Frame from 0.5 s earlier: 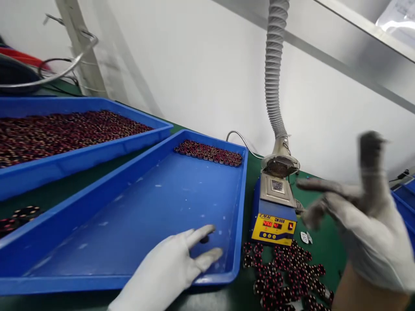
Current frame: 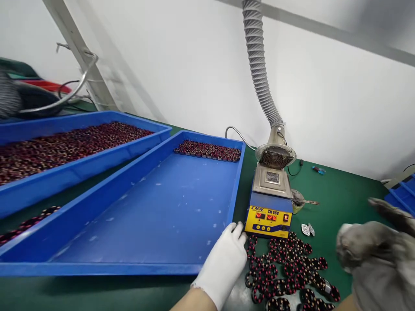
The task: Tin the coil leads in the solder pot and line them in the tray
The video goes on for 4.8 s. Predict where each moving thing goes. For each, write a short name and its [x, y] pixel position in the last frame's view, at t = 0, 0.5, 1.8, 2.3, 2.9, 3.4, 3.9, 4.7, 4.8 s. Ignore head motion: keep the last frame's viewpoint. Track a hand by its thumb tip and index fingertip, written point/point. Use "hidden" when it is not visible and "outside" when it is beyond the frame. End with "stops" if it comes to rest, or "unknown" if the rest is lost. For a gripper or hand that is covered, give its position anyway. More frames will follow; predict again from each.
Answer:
small wire-wound coil: hidden [278, 193] [258, 204] [251, 202] [242, 204] [249, 200] [254, 198] [246, 207] [244, 207]
left hand: [238, 250]/[243, 249] [269, 205]/[273, 194] [245, 205]/[257, 194] [252, 205]/[256, 193] [225, 188]/[231, 189] [231, 191]/[235, 182] [241, 211]/[246, 182] [237, 206]/[243, 209] [224, 197]/[228, 197]
right hand: [381, 235]/[369, 203] [279, 190]/[275, 187] [282, 200]/[286, 200] [256, 201]/[252, 191] [246, 204]/[244, 196] [254, 200]/[247, 193] [261, 199]/[251, 190] [252, 205]/[249, 195] [254, 207]/[250, 196]

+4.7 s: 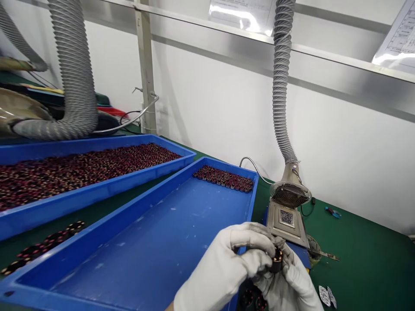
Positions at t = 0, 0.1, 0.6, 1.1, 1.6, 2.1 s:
small wire-wound coil: [276, 259] [276, 260] [278, 249] [281, 244] [285, 251] [277, 256]
left hand: [269, 257]/[277, 263] [258, 245]/[264, 248] [254, 246]/[267, 251] [257, 237]/[264, 232] [265, 233]/[263, 220] [270, 238]/[269, 223]
right hand: [282, 258]/[276, 244] [286, 262]/[277, 245] [283, 252]/[288, 242] [278, 251]/[287, 248] [278, 259]/[285, 275] [274, 261]/[277, 278]

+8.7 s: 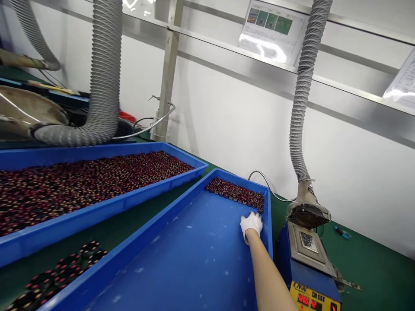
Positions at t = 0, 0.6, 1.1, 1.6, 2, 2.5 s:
small red wire-wound coil: hidden hidden hidden hidden [342, 282] [348, 300]
right hand: [244, 216]/[249, 212] [250, 242]/[259, 218] outside outside [336, 300]/[337, 267] [356, 290]/[352, 292]

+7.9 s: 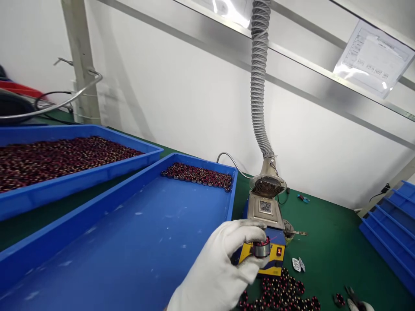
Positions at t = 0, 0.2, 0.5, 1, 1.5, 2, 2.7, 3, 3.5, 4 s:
small red wire-wound coil: [261, 247] [260, 246] [256, 242] [258, 242] [260, 241] [253, 251] [252, 249] [257, 245] [257, 245] hidden
left hand: [253, 258]/[264, 244] [248, 252]/[262, 239] [249, 245]/[261, 235] [245, 243]/[261, 234] [252, 242]/[263, 249] [251, 240]/[256, 243] [241, 234]/[246, 236] [247, 248]/[258, 247] [249, 247]/[259, 248] [270, 245]/[271, 233]

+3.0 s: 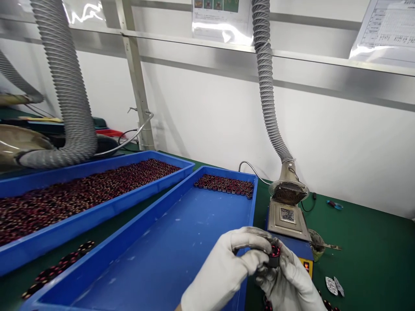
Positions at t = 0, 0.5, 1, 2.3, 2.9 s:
left hand: [262, 258]/[273, 257] [264, 256]/[274, 259] [286, 256]/[288, 242] [265, 233]/[260, 218] [267, 238]/[270, 228]
right hand: [278, 260]/[269, 242] [275, 257]/[273, 244] [269, 267]/[276, 265] [269, 269]/[280, 270] [272, 265]/[278, 271]

